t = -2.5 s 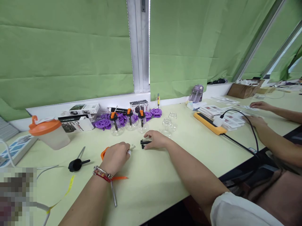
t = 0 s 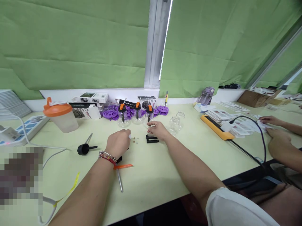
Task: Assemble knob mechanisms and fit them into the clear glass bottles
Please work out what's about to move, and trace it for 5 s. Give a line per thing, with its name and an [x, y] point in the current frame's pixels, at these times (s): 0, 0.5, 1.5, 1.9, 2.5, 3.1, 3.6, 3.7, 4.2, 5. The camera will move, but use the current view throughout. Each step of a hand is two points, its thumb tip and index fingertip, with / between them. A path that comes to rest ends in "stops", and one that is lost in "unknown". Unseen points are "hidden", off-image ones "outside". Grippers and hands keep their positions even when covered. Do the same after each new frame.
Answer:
small metal spring: [151, 128] [151, 129] [152, 133] [151, 133] stops
black pump cap with metal spout: [118, 162] [118, 162] [118, 162] [118, 162] [118, 162] [124, 160] [125, 161] [127, 156] [134, 147] [138, 137]
orange plastic lever: [123, 166] [123, 166] [123, 166] [123, 166] [123, 166] [128, 167] [128, 171] [128, 168] [133, 158] [125, 164]
left hand: [126, 137]/[128, 138] [126, 137]/[129, 138] [126, 137]/[128, 138] [125, 136]/[127, 137] [114, 150]/[112, 153] [120, 154]/[117, 157] [124, 151]/[122, 151] [124, 149]/[121, 147] [119, 144]/[118, 144] [117, 144]/[114, 143]
right hand: [148, 129]/[147, 125] [146, 132]/[148, 129] [150, 132]/[150, 129] [150, 130]/[149, 131] [141, 134]/[139, 134] [130, 150]/[130, 153] [132, 154]/[129, 153] [133, 152]/[130, 151] [138, 145]/[136, 143] [142, 137]/[140, 136]

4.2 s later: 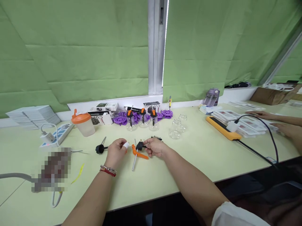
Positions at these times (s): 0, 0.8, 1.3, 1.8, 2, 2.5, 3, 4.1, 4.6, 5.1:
black pump cap with metal spout: [140, 146] [143, 137] [134, 135] [109, 142] [108, 142] [103, 145] stops
orange plastic lever: [139, 154] [132, 157] [122, 159] [99, 150] [95, 152] [106, 146] [113, 145] [120, 145] stops
thin metal pin: hidden hidden hidden hidden hidden hidden hidden [122, 140] [134, 143] [134, 143]
left hand: [128, 143]/[127, 144] [126, 144]/[124, 143] [116, 145]/[116, 143] [94, 143]/[93, 138] [94, 142]/[92, 137] [98, 141]/[96, 139] [105, 140]/[103, 139] [119, 143]/[119, 143] [130, 148]/[134, 150] [116, 149]/[115, 149]
right hand: [144, 145]/[143, 144] [147, 138]/[145, 137] [140, 137]/[137, 134] [117, 141]/[113, 140] [113, 142]/[111, 141] [119, 146]/[118, 147] [123, 150]/[120, 145] [135, 138]/[133, 141] unknown

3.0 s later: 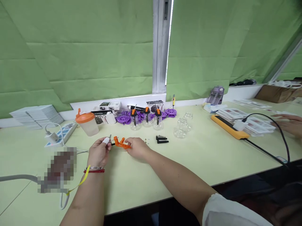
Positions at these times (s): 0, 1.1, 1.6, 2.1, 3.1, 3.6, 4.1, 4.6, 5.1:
orange plastic lever: [121, 145] [132, 145] [132, 145] [132, 145] [132, 145] [132, 145] [132, 145] [132, 145] hidden
thin metal pin: hidden [127, 139] [139, 142] stops
clear glass bottle: [158, 124] [158, 124] [158, 124] [158, 124] [157, 125] [157, 121] [143, 169] [142, 169] [136, 168]
black pump head with orange lever: [158, 113] [158, 113] [158, 113] [158, 113] [157, 113] [159, 109] [142, 153] [141, 155] [135, 144]
black plastic pump tube: [158, 121] [158, 121] [158, 121] [158, 121] hidden hidden hidden [141, 167] [135, 159]
left hand: [110, 139]/[108, 138] [125, 142]/[125, 143] [135, 147]/[139, 149] [121, 148]/[120, 149] [132, 148]/[125, 147] [132, 145]/[125, 144] [128, 146]/[124, 145] [136, 156]/[142, 134] [134, 144]/[137, 133]
right hand: [129, 150]/[125, 145] [141, 137]/[139, 140] unknown

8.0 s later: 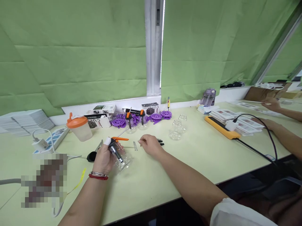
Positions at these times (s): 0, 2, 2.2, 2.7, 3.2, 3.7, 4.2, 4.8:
clear glass bottle: [122, 159] [133, 148] [134, 146] [134, 144] [191, 138] [180, 132] stops
black pump head with orange lever: [112, 144] hidden [116, 148] [107, 148] [110, 147] [111, 147] [118, 149] [132, 146]
black plastic pump tube: [118, 156] [128, 147] [128, 148] [120, 143] [124, 143] [125, 144] [133, 147] [142, 146]
right hand: [139, 141]/[140, 144] [138, 142]/[137, 135] [137, 149]/[136, 137] [145, 146]/[133, 147] [187, 143]/[197, 136] [173, 137]/[185, 129] [156, 145]/[157, 132] [145, 144]/[143, 148]

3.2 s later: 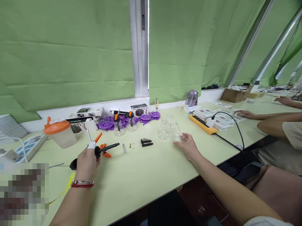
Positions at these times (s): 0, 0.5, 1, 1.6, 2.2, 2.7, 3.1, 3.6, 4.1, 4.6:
clear glass bottle: [177, 136] [167, 131] stops
black pump head with orange lever: [97, 151] [98, 152] [106, 153] [120, 149] [124, 154] stops
black plastic pump tube: [112, 146] [114, 147] [121, 150] [131, 147] [134, 152] stops
left hand: [96, 147]/[95, 152] [99, 146]/[97, 152] [108, 144]/[109, 152] [122, 153]/[119, 143] [129, 154]/[130, 156] stops
right hand: [174, 141]/[182, 134] [162, 137]/[172, 129] [145, 146]/[146, 133] [133, 145]/[132, 150] [138, 152]/[135, 149] stops

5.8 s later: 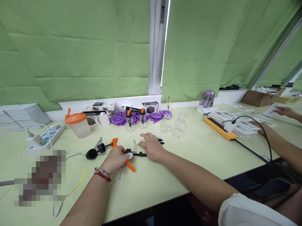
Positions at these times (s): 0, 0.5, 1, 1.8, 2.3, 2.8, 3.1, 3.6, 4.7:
black plastic pump tube: [143, 155] [145, 155] [147, 155] [156, 150] [156, 151] [157, 147] stops
small metal spring: hidden hidden hidden hidden [149, 153] [149, 152] [150, 152] [150, 134] [154, 134]
left hand: [132, 155]/[128, 155] [131, 155]/[128, 154] [131, 154]/[127, 154] [138, 152]/[139, 149] [143, 156]/[146, 158] [140, 155]/[143, 158] [142, 155]/[144, 158] [142, 153]/[145, 152] [142, 153]/[145, 155]
right hand: [144, 147]/[138, 147] [151, 150]/[143, 151] [150, 144]/[145, 144] [161, 148]/[160, 148] [161, 149]/[160, 149] [163, 147]/[161, 147] [151, 155]/[150, 151] [151, 138]/[148, 135] [152, 136]/[152, 133]

